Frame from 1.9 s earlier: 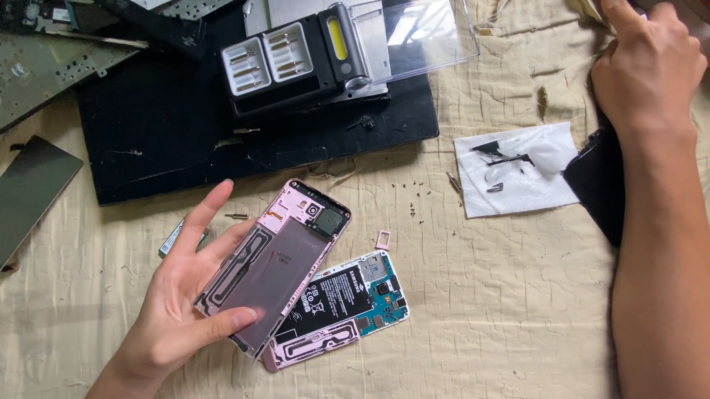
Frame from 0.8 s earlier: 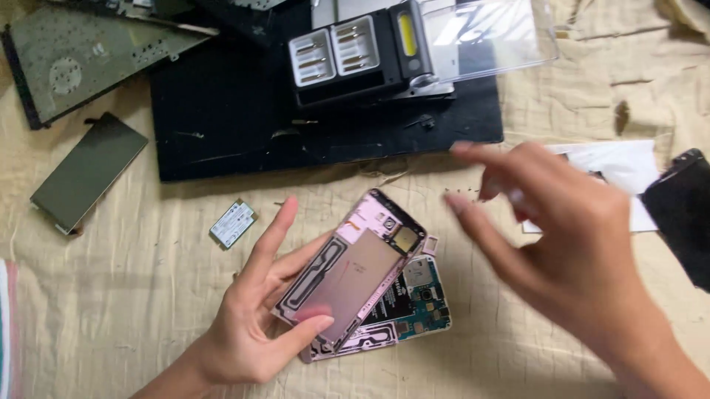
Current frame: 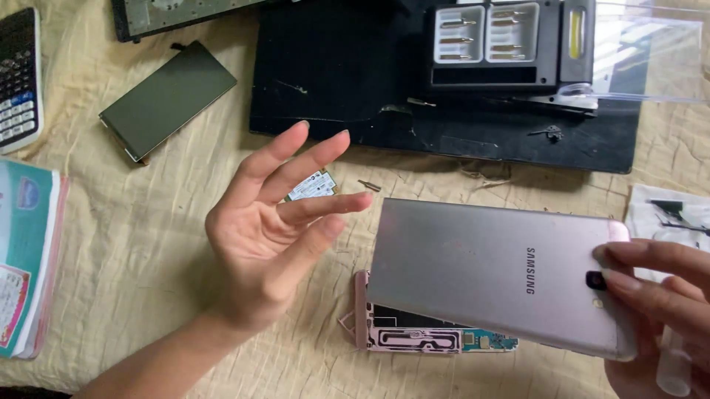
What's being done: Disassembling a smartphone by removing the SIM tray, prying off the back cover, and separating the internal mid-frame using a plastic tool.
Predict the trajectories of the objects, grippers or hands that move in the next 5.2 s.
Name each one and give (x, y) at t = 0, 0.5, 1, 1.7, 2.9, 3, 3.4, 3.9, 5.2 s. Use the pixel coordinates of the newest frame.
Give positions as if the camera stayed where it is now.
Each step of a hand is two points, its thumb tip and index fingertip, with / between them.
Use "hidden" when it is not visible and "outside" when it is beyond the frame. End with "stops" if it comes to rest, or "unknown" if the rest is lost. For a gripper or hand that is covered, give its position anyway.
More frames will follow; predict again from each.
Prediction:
pink Samsung phone back cover: (501, 275) (498, 284) (480, 288) (428, 333) (478, 274) (470, 256) (459, 274) (449, 277) (427, 352)
white plastic pry tool: (673, 357) (673, 339) (652, 369) (585, 394) (626, 295) (625, 293) (653, 305) (622, 299) (563, 326)
left hand: (341, 226)/(306, 134) (341, 213)/(315, 139) (399, 285)/(401, 242) (403, 321)/(406, 311) (388, 287)/(392, 273) (377, 274)/(382, 254) (364, 251)/(363, 257) (354, 241)/(350, 249) (442, 343)/(406, 313)
right hand: (613, 306)/(614, 274) (619, 307)/(632, 255) (578, 300)/(594, 285) (513, 329)/(509, 305) (562, 244)/(555, 240) (555, 247)/(560, 242) (570, 282)/(560, 277) (558, 274)/(557, 282) (483, 315)/(485, 336)

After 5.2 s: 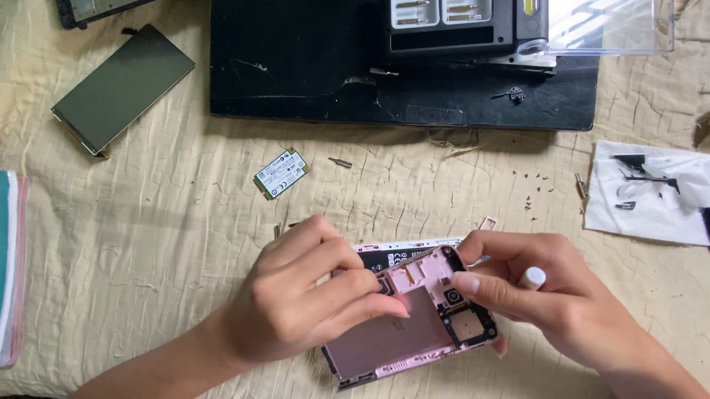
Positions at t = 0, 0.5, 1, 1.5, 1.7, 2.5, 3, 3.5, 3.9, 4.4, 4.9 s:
pink Samsung phone back cover: (399, 319) (387, 316) (387, 318) (385, 322) (387, 329) (461, 299) (440, 289) (440, 272) (438, 262) (430, 277) (418, 260)
white plastic pry tool: (529, 282) (503, 279) (476, 297) (472, 288) (469, 292) (510, 262) (535, 244) (538, 263) (533, 270) (526, 270) (523, 249)
left hand: (412, 308)/(374, 282) (401, 288)/(387, 265) (396, 285)/(381, 267) (387, 290)/(370, 288) (386, 296)/(366, 306) (387, 295)/(380, 274) (387, 326)/(373, 325) (374, 304)/(389, 294) (368, 290)/(381, 303) (366, 323)/(335, 324) (364, 295)/(359, 284)
right hand: (453, 279)/(458, 300) (435, 276)/(441, 303) (461, 342)/(398, 227) (418, 369)/(399, 251) (419, 367)/(397, 259) (536, 293)/(470, 190) (520, 243)/(466, 199) (539, 229)/(510, 266) (543, 238)/(508, 272) (526, 235)/(481, 253) (476, 250)/(450, 236)

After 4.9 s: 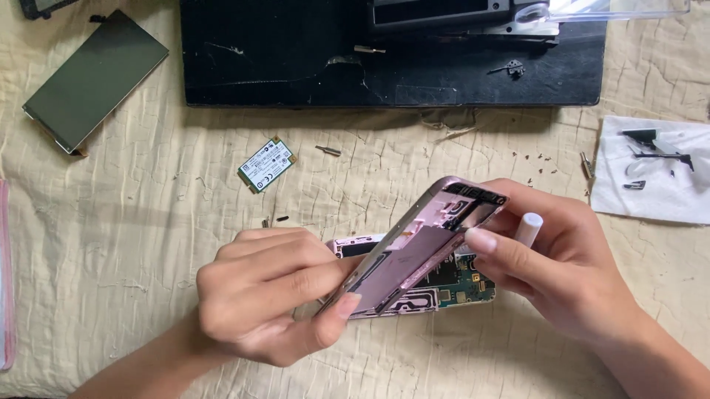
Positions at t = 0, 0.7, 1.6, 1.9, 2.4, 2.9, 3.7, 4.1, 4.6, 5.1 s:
pink Samsung phone back cover: (413, 249) (416, 268) (433, 289) (427, 285) (423, 279) (408, 258) (408, 257) (404, 246) (402, 266) (399, 291)
white plastic pry tool: (526, 234) (525, 271) (533, 285) (538, 284) (535, 290) (531, 276) (528, 291) (537, 290) (533, 270) (506, 272)
left hand: (353, 289)/(349, 277) (345, 305)/(362, 275) (358, 354)/(380, 294) (354, 340)/(374, 283) (357, 329)/(372, 280) (356, 289)/(360, 270) (356, 285)/(361, 270) (344, 267)/(347, 248) (361, 286)/(335, 289) (382, 291)/(355, 250)
right hand: (476, 236)/(448, 221) (469, 257)/(442, 240) (480, 282)/(453, 253) (488, 273)/(449, 244) (476, 261)/(451, 249) (461, 252)/(439, 201) (473, 255)/(454, 236) (471, 257)/(456, 247) (468, 253)/(455, 262) (455, 261)/(430, 264)

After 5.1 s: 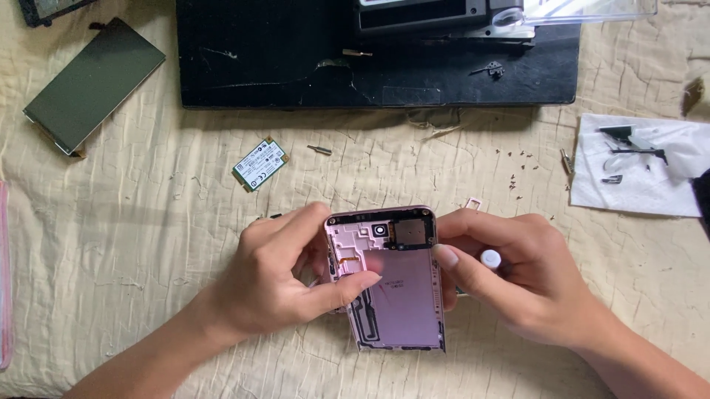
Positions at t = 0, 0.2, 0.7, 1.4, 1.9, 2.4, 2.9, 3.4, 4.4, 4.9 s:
pink Samsung phone back cover: (388, 282) (390, 284) (389, 288) (379, 296) (377, 279) (370, 271) (372, 272) (366, 265) (363, 258) (366, 258)
white plastic pry tool: (488, 259) (482, 268) (478, 273) (457, 309) (446, 320) (448, 325) (453, 321) (454, 322) (443, 322) (439, 319)
left hand: (373, 282)/(346, 243) (377, 287)/(354, 216) (364, 269)/(361, 218) (369, 277)/(354, 219) (357, 240)/(333, 181) (347, 221)/(324, 175) (343, 218)/(320, 165) (337, 225)/(290, 192) (334, 209)/(312, 187) (320, 208)/(323, 188)
right hand: (440, 251)/(418, 255) (432, 258)/(409, 259) (426, 272)/(400, 251) (420, 335)/(366, 265) (413, 354)/(360, 246) (410, 326)/(366, 233) (410, 325)/(366, 230) (412, 322)/(370, 231) (399, 327)/(375, 224) (404, 320)/(378, 219)

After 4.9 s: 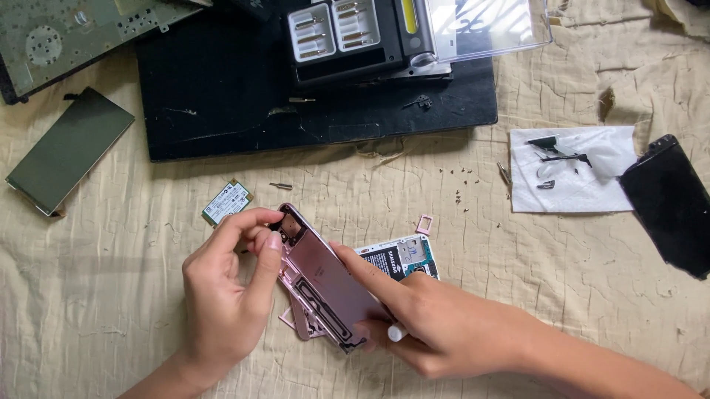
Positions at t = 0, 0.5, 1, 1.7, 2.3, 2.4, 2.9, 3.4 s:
pink Samsung phone back cover: (325, 280) (323, 273) (286, 284) (286, 316) (290, 322) stops
white plastic pry tool: (397, 331) (398, 320) (400, 318) (416, 279) (394, 297) (388, 295) (384, 297) (383, 299)
left hand: (277, 238)/(280, 220) (275, 242)/(281, 215) (261, 292)/(271, 185) (250, 245)/(345, 316) (270, 270)/(352, 303) (272, 277)/(345, 303) (270, 293)/(342, 306) (273, 292)/(336, 306)
right hand: (367, 335)/(334, 242) (365, 322)/(334, 237) (352, 335)/(325, 240) (409, 260)/(375, 276) (362, 308)/(369, 291) (361, 308)/(359, 288) (365, 313)/(357, 289) (359, 315)/(355, 288)

